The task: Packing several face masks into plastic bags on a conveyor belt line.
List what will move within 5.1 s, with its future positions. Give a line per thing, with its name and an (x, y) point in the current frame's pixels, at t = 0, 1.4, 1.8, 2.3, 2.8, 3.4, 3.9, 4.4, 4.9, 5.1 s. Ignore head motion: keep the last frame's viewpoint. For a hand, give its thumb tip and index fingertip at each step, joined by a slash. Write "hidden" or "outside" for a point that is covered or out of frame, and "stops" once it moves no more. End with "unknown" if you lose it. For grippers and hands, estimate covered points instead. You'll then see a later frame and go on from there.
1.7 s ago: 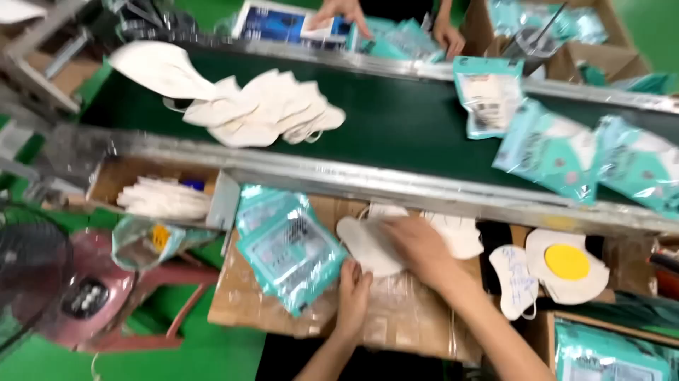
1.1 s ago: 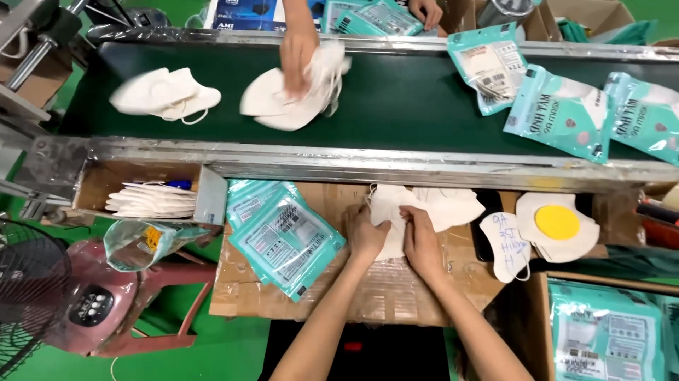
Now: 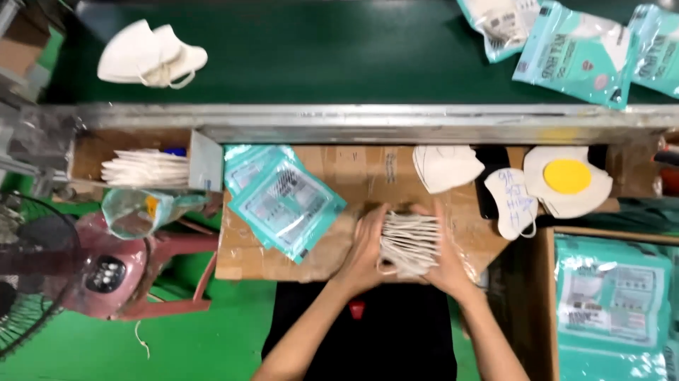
stack of white face masks: (410, 243) (363, 234) (380, 226) (384, 207) hidden hidden hidden hidden hidden hidden
teal plastic mask bag: (286, 204) (333, 192) (343, 197) (380, 202) (410, 252) (442, 244) (550, 49) stops
thin bunch of white face masks: (446, 167) (446, 167) (446, 167) (446, 167) (446, 167) (446, 167) (464, 162) (272, 127) (110, 166) hidden
left hand: (403, 267)/(384, 205) (351, 242)/(353, 234) (362, 230)/(344, 212) (403, 275)/(401, 265) (374, 223)/(377, 215) (425, 217)/(420, 210) (450, 163)/(435, 149) (238, 200)/(213, 182) (128, 183)/(117, 167) (201, 90)/(187, 62)
right hand: (405, 264)/(443, 202) (367, 221)/(378, 210) (387, 209)/(407, 190) (416, 223)/(412, 217) (460, 223)/(458, 213) (454, 222)/(456, 223) (522, 130)/(539, 108) (296, 141)/(298, 126) (144, 170)/(124, 131) (251, 124)/(241, 103)

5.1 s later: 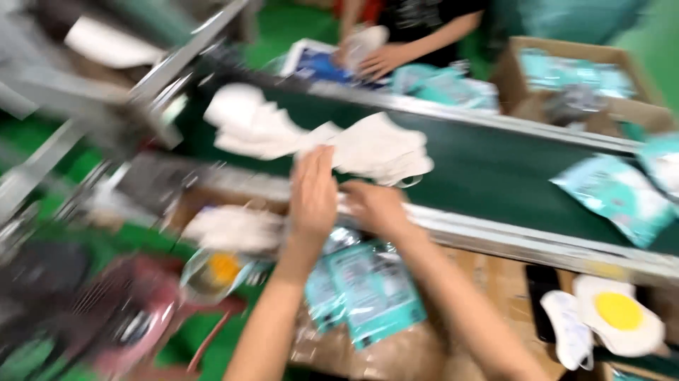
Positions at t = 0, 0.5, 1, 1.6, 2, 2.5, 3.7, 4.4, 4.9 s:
stack of white face masks: (371, 150) (375, 157) (372, 137) (469, 311) (477, 335) (451, 325) (439, 321) hidden hidden
teal plastic mask bag: (377, 293) (377, 293) (377, 293) (377, 293) (377, 293) (361, 285) (428, 280) (475, 338) (486, 360)
left hand: (333, 174)/(332, 150) (341, 169)/(349, 157) (373, 149)/(382, 135) (467, 347)/(448, 280) (474, 357)/(459, 288) (426, 333)/(422, 313) (437, 328)/(433, 319) (479, 340)/(472, 313) (459, 324)/(456, 319)
right hand: (351, 205)/(345, 185) (589, 109)/(608, 82) (509, 180)/(504, 165) (475, 331)/(515, 273) (473, 355)/(525, 292) (477, 335)/(474, 318) (459, 308)/(478, 290) (474, 350)/(482, 329) (512, 324)/(511, 318)

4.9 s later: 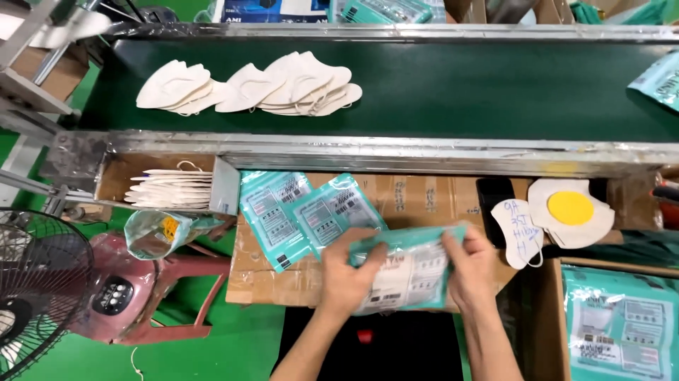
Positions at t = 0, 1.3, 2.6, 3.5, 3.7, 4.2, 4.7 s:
teal plastic mask bag: (406, 271) (581, 59) stops
stack of white face masks: (294, 86) (447, 265) (377, 264) (394, 261) (403, 242) hidden hidden
teal plastic mask bag: (339, 214) (339, 214) (339, 214) (367, 224) (376, 221) (419, 263) (431, 279)
left hand: (379, 243)/(378, 238) (432, 288)/(409, 214) (365, 254)/(363, 242) (385, 253)/(377, 242) (386, 253)/(379, 239) (407, 257)/(405, 242) (395, 261)/(397, 252)
right hand: (445, 236)/(445, 231) (448, 261)/(454, 224) (387, 242)/(388, 234) (409, 242)/(418, 234) (408, 263)/(397, 256) (430, 269)/(437, 254) (477, 237)/(474, 238)

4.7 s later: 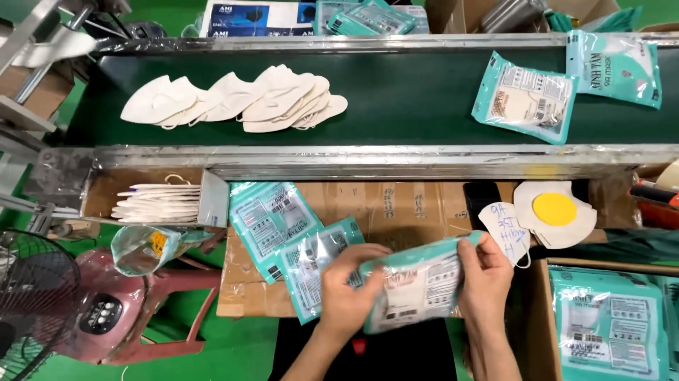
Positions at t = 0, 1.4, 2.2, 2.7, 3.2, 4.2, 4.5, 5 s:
teal plastic mask bag: (416, 284) (497, 80) stops
stack of white face masks: (276, 99) (436, 267) (434, 274) (417, 262) (390, 285) hidden hidden hidden
teal plastic mask bag: (316, 267) (316, 267) (316, 267) (351, 227) (365, 228) (396, 231) (419, 282) (437, 323)
left hand: (381, 267)/(383, 259) (400, 271)/(382, 236) (421, 297)/(415, 238) (358, 272)/(363, 262) (362, 251)/(361, 248) (419, 292)/(427, 283) (408, 295)/(414, 275) (395, 276)/(397, 267)
right hand: (462, 242)/(459, 243) (440, 282)/(457, 243) (421, 297)/(459, 241) (442, 252)/(436, 243) (398, 273)/(409, 268) (418, 263)/(411, 260) (420, 298)/(422, 280) (499, 296)/(495, 296)

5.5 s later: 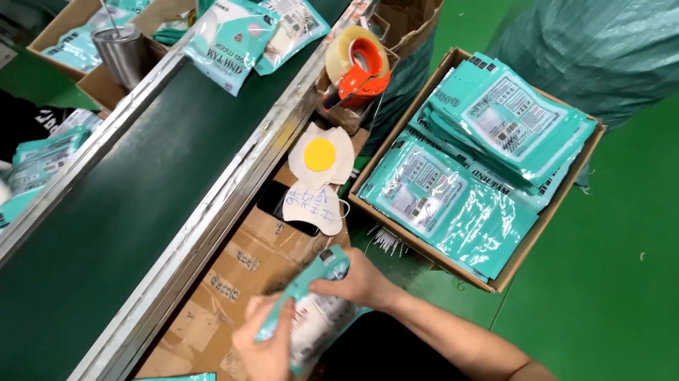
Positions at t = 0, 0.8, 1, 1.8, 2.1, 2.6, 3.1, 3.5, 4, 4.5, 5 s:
teal plastic mask bag: (310, 312) (148, 239) stops
stack of teal plastic bags: (426, 193) (423, 187) (420, 194) outside outside outside outside outside outside outside outside
left hand: (288, 306)/(285, 298) (371, 239)/(379, 202) (409, 231)/(437, 188) outside outside outside outside outside outside outside outside
right hand: (316, 289)/(317, 281) (448, 180)/(467, 165) (429, 236)/(430, 217) outside outside outside outside outside outside outside outside

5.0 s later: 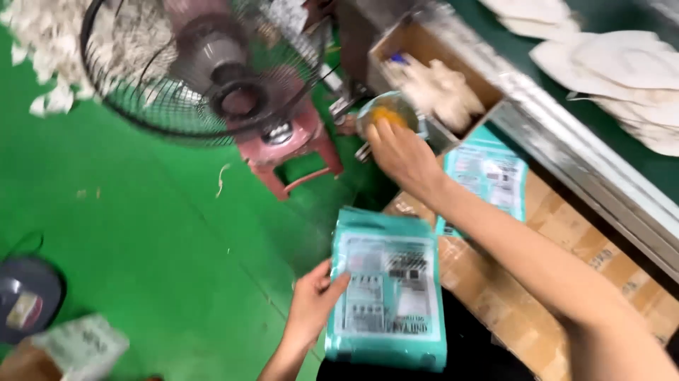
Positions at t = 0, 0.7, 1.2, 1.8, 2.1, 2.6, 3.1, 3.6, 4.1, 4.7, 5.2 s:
stack of teal plastic bags: (387, 291) (428, 227) (430, 249) (514, 240) (505, 230) (519, 236) (527, 238) stops
teal plastic mask bag: (486, 182) (486, 182) (559, 199) hidden hidden hidden hidden hidden hidden hidden hidden
teal plastic mask bag: hidden hidden (477, 162) (477, 162) (437, 174) (530, 231) hidden hidden hidden hidden hidden
stack of white face masks: (615, 85) (615, 85) (615, 85) (615, 85) (615, 85) (615, 85) (615, 85) (615, 85) (615, 85) outside outside
left hand: (347, 277)/(352, 260) (404, 215)/(405, 201) (407, 229)/(408, 212) (441, 178)/(426, 151) (407, 177)/(397, 165) (490, 222)/(490, 200) (325, 181)/(316, 177) (264, 136)/(292, 140) (320, 167)/(306, 164) outside outside
right hand: (383, 147)/(380, 141) (526, 187)/(542, 180) (592, 245)/(595, 247) (567, 252)/(574, 247) (561, 249)/(569, 240) (580, 270)/(582, 256) (608, 292)/(613, 285) outside outside outside outside

